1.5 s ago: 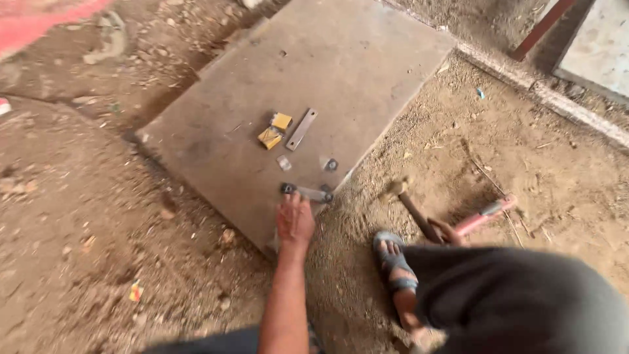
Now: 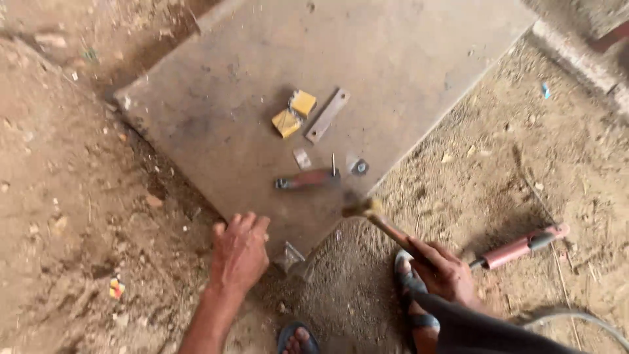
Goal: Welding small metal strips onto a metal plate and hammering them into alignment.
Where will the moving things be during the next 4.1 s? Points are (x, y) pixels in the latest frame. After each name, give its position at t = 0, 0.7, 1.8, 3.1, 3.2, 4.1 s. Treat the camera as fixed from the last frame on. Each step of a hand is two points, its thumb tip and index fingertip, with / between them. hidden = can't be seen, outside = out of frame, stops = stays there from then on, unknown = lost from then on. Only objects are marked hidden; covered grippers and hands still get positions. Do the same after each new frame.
ball-peen hammer with wooden handle: (391, 231) (395, 197) (401, 192) (429, 212) (433, 219) (429, 221)
red and grey metal strip with bolt: (307, 179) (307, 179) (295, 199) (336, 228) (338, 228) (323, 219)
left hand: (263, 236)/(267, 220) (243, 239)/(244, 228) (288, 215)/(278, 196) (328, 240)/(331, 217) (327, 240)/(333, 203) outside/(314, 316)
right hand: (412, 265)/(411, 237) (405, 237)/(413, 206) (409, 223)/(412, 199) (441, 250)/(446, 227) (447, 259)/(452, 234) (440, 247)/(443, 227)

